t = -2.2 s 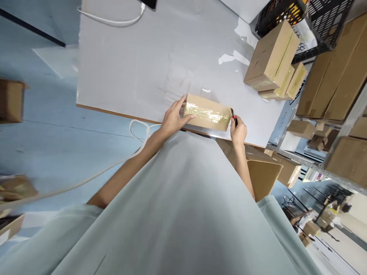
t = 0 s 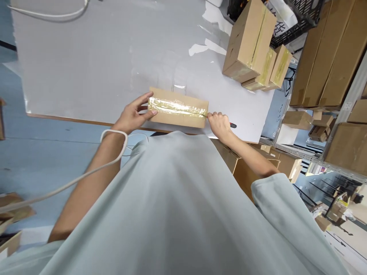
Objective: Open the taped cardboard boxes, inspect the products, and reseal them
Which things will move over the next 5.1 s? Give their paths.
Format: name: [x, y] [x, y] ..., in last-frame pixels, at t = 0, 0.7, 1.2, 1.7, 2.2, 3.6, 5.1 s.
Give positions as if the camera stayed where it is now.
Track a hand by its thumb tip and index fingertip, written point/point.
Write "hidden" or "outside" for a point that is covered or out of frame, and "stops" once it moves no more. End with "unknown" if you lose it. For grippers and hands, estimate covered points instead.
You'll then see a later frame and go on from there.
taped cardboard box: [178, 108] [178, 109] [162, 107] [181, 108] [181, 107] [183, 110] [177, 107]
red and black utility knife: [222, 122] [213, 118] [212, 122] [207, 111] hidden [161, 126] [206, 117]
left hand: [162, 113]/[154, 93] [164, 112]/[150, 93] [137, 103]/[125, 88] unknown
right hand: [215, 118]/[210, 119] [209, 117]/[207, 117] [212, 114]/[206, 116] [205, 109]/[205, 104] unknown

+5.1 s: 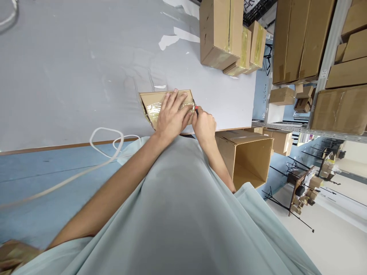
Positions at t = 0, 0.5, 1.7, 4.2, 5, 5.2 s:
taped cardboard box: [165, 107] [166, 106] [165, 104] [164, 107] [147, 115] [136, 116]
red and black utility knife: [197, 112] [197, 114] [196, 112] [201, 128] [214, 111] [214, 111]
left hand: [194, 112]/[197, 104] [191, 111]/[196, 103] [187, 111]/[188, 103] [192, 114]/[186, 107] [155, 124]/[149, 108] [114, 128]/[109, 110]
right hand: [194, 111]/[193, 111] [199, 118]/[198, 119] [197, 117]/[193, 116] [198, 118]/[193, 119] [196, 101]/[197, 100] [174, 105]/[173, 112]

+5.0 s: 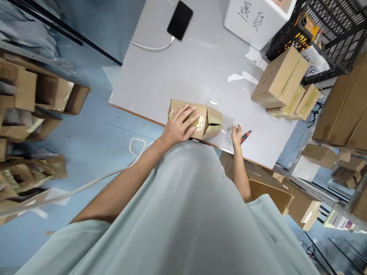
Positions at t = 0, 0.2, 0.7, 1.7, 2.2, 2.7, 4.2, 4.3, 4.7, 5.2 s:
taped cardboard box: [196, 120] [184, 117] [195, 115] [210, 121] [217, 115] [219, 122] hidden hidden hidden hidden
small peach-coloured book: hidden hidden hidden hidden hidden hidden [262, 96] [263, 94] [237, 70] [202, 87]
left hand: [197, 128]/[200, 116] [173, 120]/[177, 107] [181, 113]/[189, 110] [203, 135]/[206, 105] [222, 131]/[222, 125] [219, 126]/[219, 120] [260, 121]/[263, 130] [257, 120]/[262, 127] [223, 57]/[222, 60] [206, 71]/[217, 94]
right hand: [233, 124]/[234, 123] [216, 120]/[212, 124] [227, 126]/[231, 121] [236, 118]/[236, 115] [234, 123]/[235, 121] [229, 130]/[229, 127] [262, 98]/[232, 88] [257, 96]/[233, 88] [248, 86]/[244, 83] [180, 104]/[179, 95]

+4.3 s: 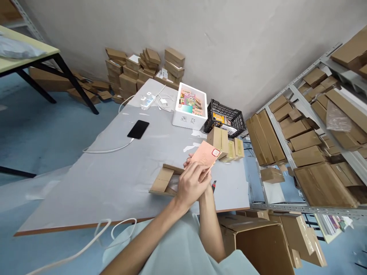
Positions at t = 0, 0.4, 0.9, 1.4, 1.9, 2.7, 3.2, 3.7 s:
small peach-coloured book: [204, 157] [188, 153] [171, 167] [176, 161] [162, 173] [164, 172] [173, 184] hidden
left hand: [206, 170]/[209, 172] [180, 151]/[179, 150] [173, 159]/[181, 166] [164, 164]/[167, 163] [147, 167]/[148, 174] [155, 163]/[154, 169] [162, 187]/[164, 182] [170, 120]/[168, 113]
right hand: [202, 159]/[189, 159] [195, 158]/[194, 156] [158, 182]/[155, 177] [183, 167]/[184, 166] [180, 172]/[178, 166] [176, 169]/[174, 180] [177, 194]/[181, 188] [205, 133]/[206, 130]

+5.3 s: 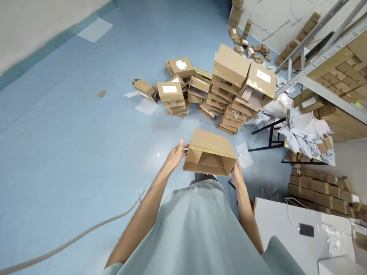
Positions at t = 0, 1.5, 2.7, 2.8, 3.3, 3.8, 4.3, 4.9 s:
taped cardboard box: [210, 153] [157, 64] hidden hidden hidden hidden hidden hidden
left hand: [183, 137]/[190, 146] [156, 84]/[156, 83] [224, 253]/[220, 236] outside/[225, 256] outside outside outside outside
right hand: [232, 159]/[227, 158] [172, 83]/[173, 84] outside/[206, 274] outside outside outside outside outside

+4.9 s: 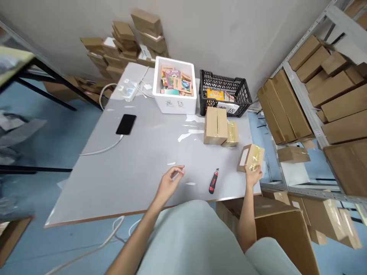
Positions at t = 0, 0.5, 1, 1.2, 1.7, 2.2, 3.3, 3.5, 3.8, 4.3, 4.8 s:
small taped box with white label: [251, 158] [183, 183] [173, 185] [172, 184] [174, 176] [174, 174] [171, 182] [173, 181] [172, 181] [173, 176] [168, 180]
left hand: [185, 170]/[181, 174] [158, 192]/[158, 179] [151, 206]/[148, 186] [155, 198]/[153, 189] [155, 187]/[155, 182] [155, 194]/[154, 185] [155, 198]/[156, 185] [155, 192]/[156, 185] [152, 187]/[154, 184] [157, 195]/[157, 187] [147, 188]/[149, 181]
right hand: [246, 165]/[258, 164] [186, 205]/[192, 181] [178, 200]/[200, 183] [179, 199]/[190, 187] [186, 181]/[190, 176] [191, 188]/[192, 181] [184, 192]/[187, 182] [187, 184]/[188, 181] [189, 180]/[190, 178] [188, 189]/[190, 184] [186, 182]/[188, 177]

